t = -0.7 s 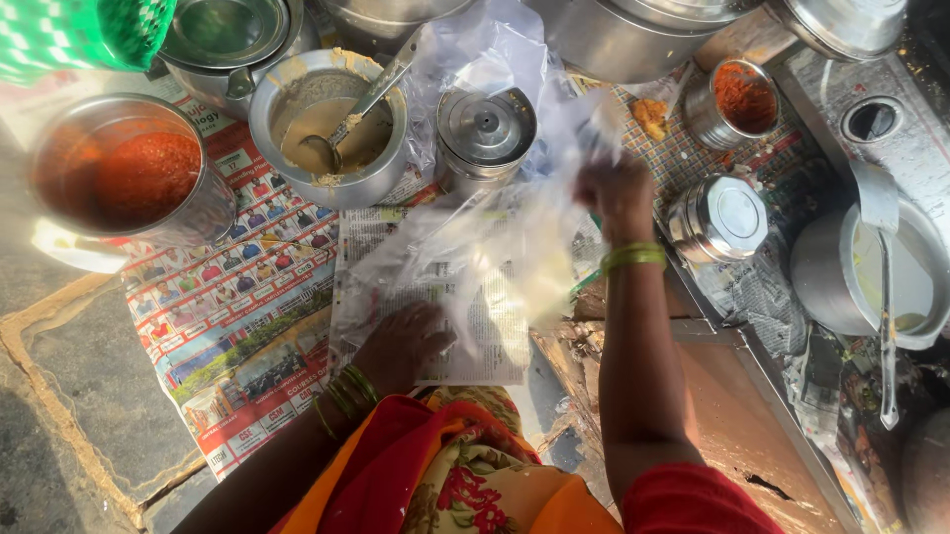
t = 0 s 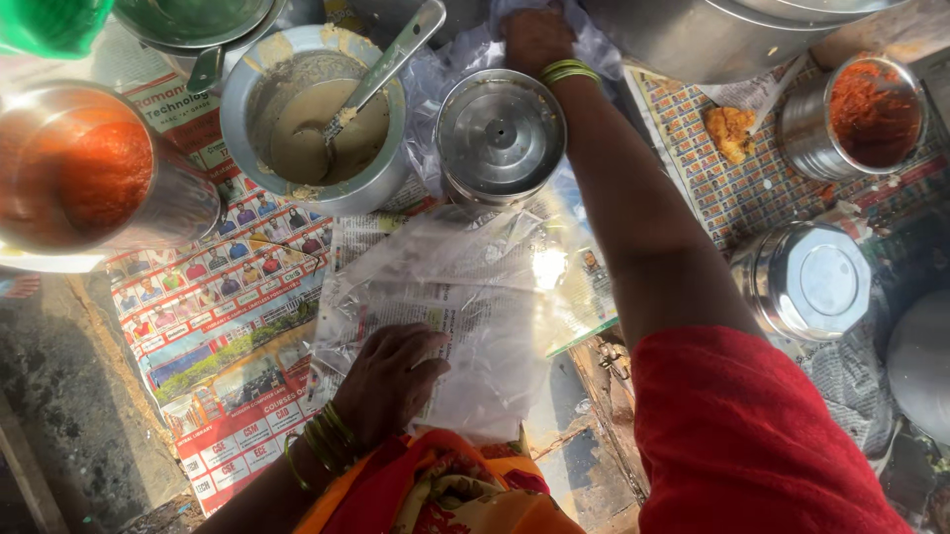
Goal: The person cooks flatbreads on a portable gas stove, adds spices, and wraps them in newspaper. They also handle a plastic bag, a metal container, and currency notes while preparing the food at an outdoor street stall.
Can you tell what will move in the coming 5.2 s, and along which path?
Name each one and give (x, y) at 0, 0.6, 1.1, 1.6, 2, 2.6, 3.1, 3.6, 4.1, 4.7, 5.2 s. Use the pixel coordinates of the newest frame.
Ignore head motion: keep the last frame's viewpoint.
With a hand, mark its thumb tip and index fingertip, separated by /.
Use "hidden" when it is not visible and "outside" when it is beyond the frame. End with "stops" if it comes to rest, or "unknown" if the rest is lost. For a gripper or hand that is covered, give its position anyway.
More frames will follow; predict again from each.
clear plastic sheet: (433, 319) (443, 312) (456, 276) stops
crumpled translucent plastic bag: (497, 52) (551, 54) stops
left hand: (431, 383)/(440, 364) (386, 356)/(382, 307) (404, 382)/(415, 296) (414, 286)/(405, 247) (461, 231)/(467, 204) (485, 231)/(488, 192) (489, 226)/(498, 191) (652, 253)/(675, 215) (644, 213)/(661, 175) (559, 232)/(570, 198) (533, 229)/(543, 194)
right hand: (500, 52)/(500, 31) (480, 350)/(491, 307) (503, 360)/(467, 306) outside outside outside outside outside outside outside outside

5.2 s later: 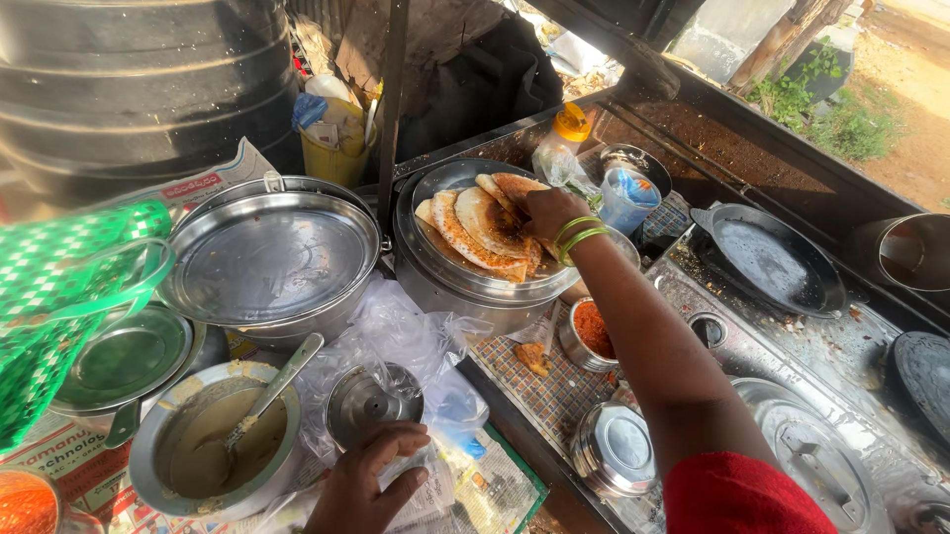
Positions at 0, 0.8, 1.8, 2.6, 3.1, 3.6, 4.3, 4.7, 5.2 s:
stack of folded dosas: (482, 225) (483, 221) (565, 185) (671, 406) (579, 499) outside outside outside hidden
folded dosa with red spice: hidden hidden hidden (511, 245) hidden hidden (500, 233) (494, 227) (536, 200)
folded dosa with red spice: hidden hidden (441, 218) (441, 218) (441, 218) (441, 218) (441, 218) (441, 218) (476, 213)
left hand: (422, 473)/(423, 441) (427, 476)/(428, 440) (510, 259)/(510, 255) (582, 386)/(573, 343) (522, 421)/(519, 378) outside outside/(329, 510) (399, 374)/(406, 338) (456, 190)/(437, 196)
right hand: (519, 233)/(532, 211) (506, 182)/(505, 191) (558, 163)/(557, 151) (707, 387)/(678, 349) (729, 448)/(670, 400) outside (527, 225)/(538, 227) (504, 189)/(519, 189) (546, 160)/(544, 156)

